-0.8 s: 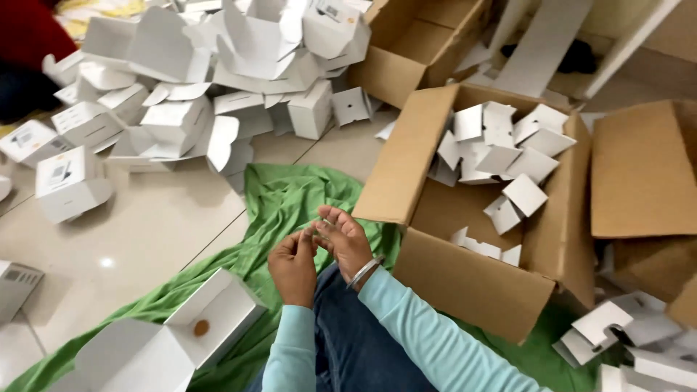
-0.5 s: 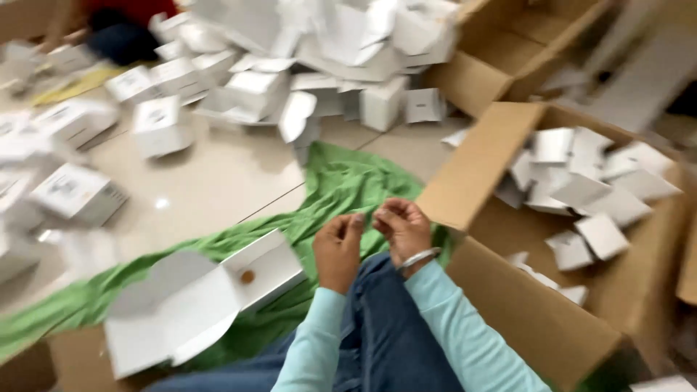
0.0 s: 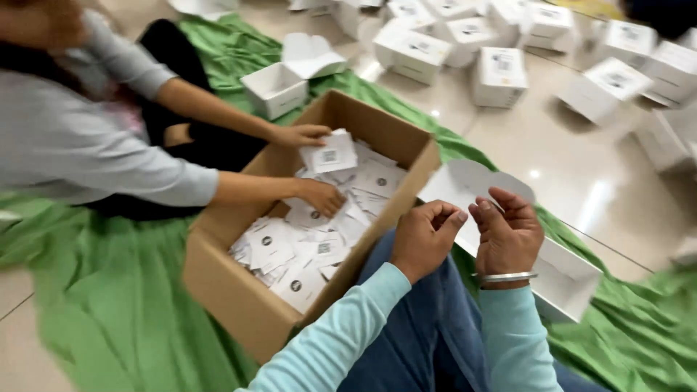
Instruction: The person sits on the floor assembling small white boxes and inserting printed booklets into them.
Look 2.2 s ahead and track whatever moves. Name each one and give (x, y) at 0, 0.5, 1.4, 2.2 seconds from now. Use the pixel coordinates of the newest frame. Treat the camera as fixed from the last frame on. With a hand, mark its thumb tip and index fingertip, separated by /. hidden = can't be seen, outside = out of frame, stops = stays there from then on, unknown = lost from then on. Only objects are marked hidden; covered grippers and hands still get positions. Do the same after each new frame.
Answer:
white booklet with round black logo: (313, 212) (313, 212) (317, 223) (329, 212)
left hand: (462, 212)/(459, 215) (305, 221)/(308, 218) (321, 243)/(294, 206) (314, 202)/(312, 197)
right hand: (486, 201)/(495, 192) (323, 185)/(319, 187) (330, 221)/(324, 218) (333, 189)/(336, 175)

